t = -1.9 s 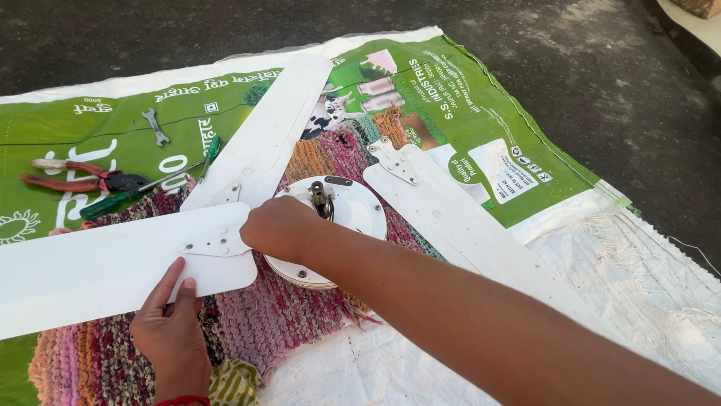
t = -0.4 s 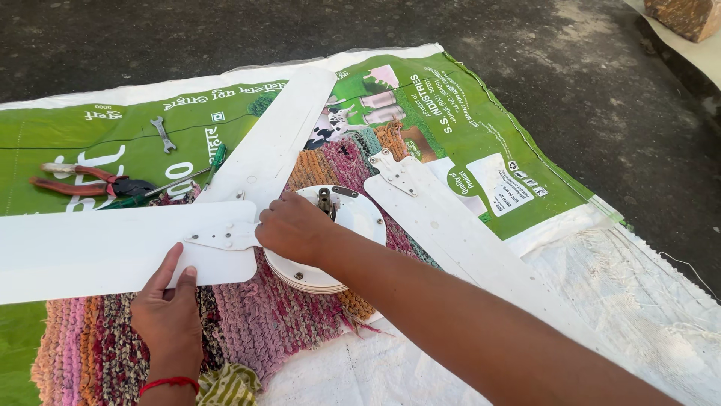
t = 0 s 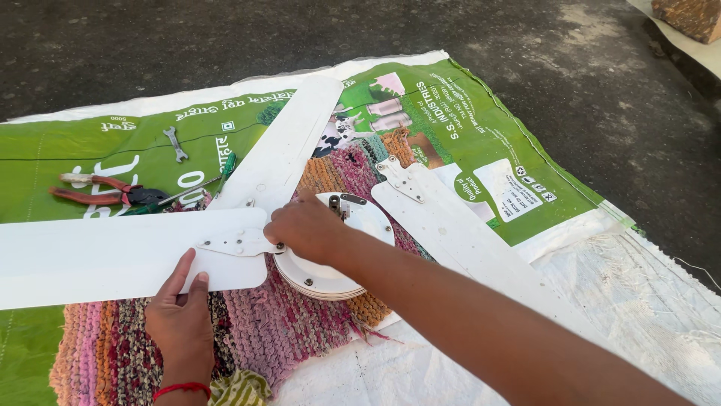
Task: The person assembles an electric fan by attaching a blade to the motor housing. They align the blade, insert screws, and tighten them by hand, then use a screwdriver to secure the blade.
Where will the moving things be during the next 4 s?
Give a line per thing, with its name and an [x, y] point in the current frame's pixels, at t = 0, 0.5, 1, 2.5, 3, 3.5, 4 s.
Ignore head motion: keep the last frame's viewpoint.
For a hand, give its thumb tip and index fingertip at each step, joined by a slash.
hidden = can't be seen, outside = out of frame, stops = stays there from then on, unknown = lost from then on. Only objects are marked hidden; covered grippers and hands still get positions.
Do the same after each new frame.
white fan blade: [130, 258] [124, 259] [113, 263] [95, 266] [81, 270] [89, 267] [100, 272]
right hand: [284, 234]/[280, 242] [283, 243]/[280, 242] [268, 243]/[266, 245] [282, 244]/[277, 241] [278, 249]/[280, 253] [276, 247]/[279, 244] [282, 246]/[280, 250]

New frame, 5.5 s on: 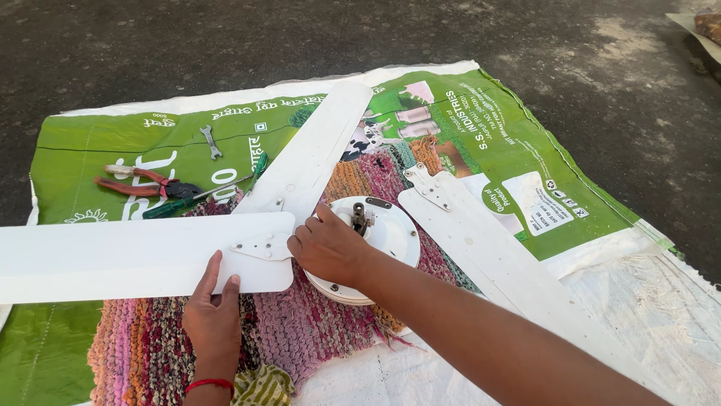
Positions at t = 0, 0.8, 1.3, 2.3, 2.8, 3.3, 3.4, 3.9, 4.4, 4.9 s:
white fan blade: [144, 258] [133, 274] [138, 270] [160, 272] [163, 276] [156, 270] [160, 272] [157, 277] [139, 279] [136, 291]
left hand: [237, 279]/[217, 255] [240, 284]/[214, 257] [239, 287]/[212, 261] [233, 285]/[205, 260] [235, 289]/[205, 261] [232, 285]/[203, 261] [234, 287]/[206, 261] [237, 294]/[208, 268] [237, 291]/[207, 265] [238, 299]/[209, 278]
right hand: [307, 248]/[310, 247] [297, 262]/[316, 258] [308, 252]/[312, 254] [302, 248]/[305, 251] [300, 252]/[303, 255] [306, 247]/[311, 251] [299, 246]/[303, 248] [304, 258]/[309, 258] [307, 254]/[306, 250] [308, 264]/[311, 265]

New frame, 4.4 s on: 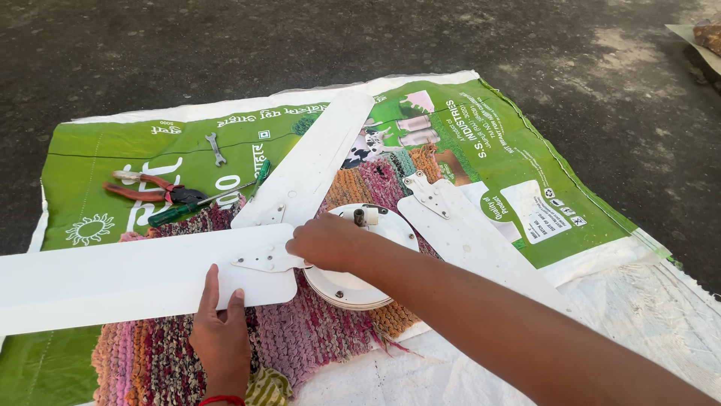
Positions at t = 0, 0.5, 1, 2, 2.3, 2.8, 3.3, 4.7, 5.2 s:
white fan blade: [144, 280] [137, 286] [119, 293] [103, 305] [98, 316] [95, 323] [110, 324] [33, 317] [33, 317]
long green-handled screwdriver: [199, 203] [199, 203] [199, 203] [199, 203] [199, 203] [199, 203] [199, 203] [167, 243] [166, 224]
left hand: [240, 292]/[210, 267] [240, 301]/[212, 279] [240, 299]/[213, 277] [241, 303]/[212, 283] [243, 305]/[216, 288] [245, 301]/[215, 285] [248, 309]/[206, 291] [204, 214]/[208, 211] [227, 214]/[225, 218]
right hand: [308, 256]/[307, 252] [309, 266]/[312, 267] [304, 258]/[303, 259] [306, 259]/[305, 260] [282, 243]/[286, 227] [305, 257]/[305, 256] [309, 260]/[309, 262] [252, 231]/[273, 224] [271, 223]/[257, 183]

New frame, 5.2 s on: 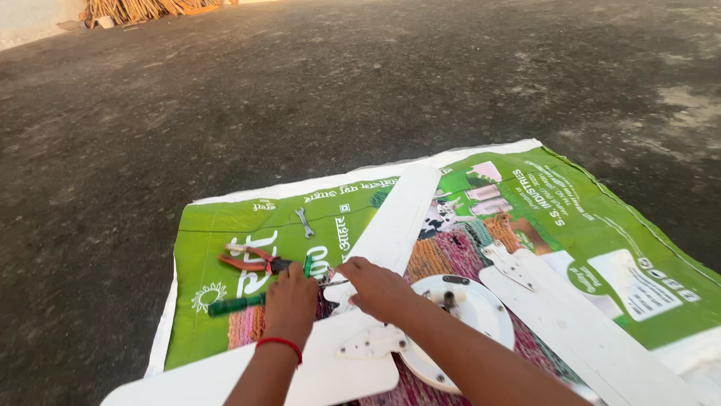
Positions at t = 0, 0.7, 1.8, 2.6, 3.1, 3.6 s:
long green-handled screwdriver: [270, 297] [336, 237] [363, 245] [351, 264] [360, 265] [362, 270]
left hand: [310, 284]/[308, 288] [357, 253]/[353, 193] [363, 255]/[371, 252] [366, 273]/[367, 275] [371, 275]/[376, 272] [376, 266]/[372, 264]
right hand: [348, 294]/[336, 257] [361, 284]/[360, 288] [373, 287]/[370, 293] [368, 303]/[376, 306] [370, 301]/[369, 303] [374, 307]/[370, 306]

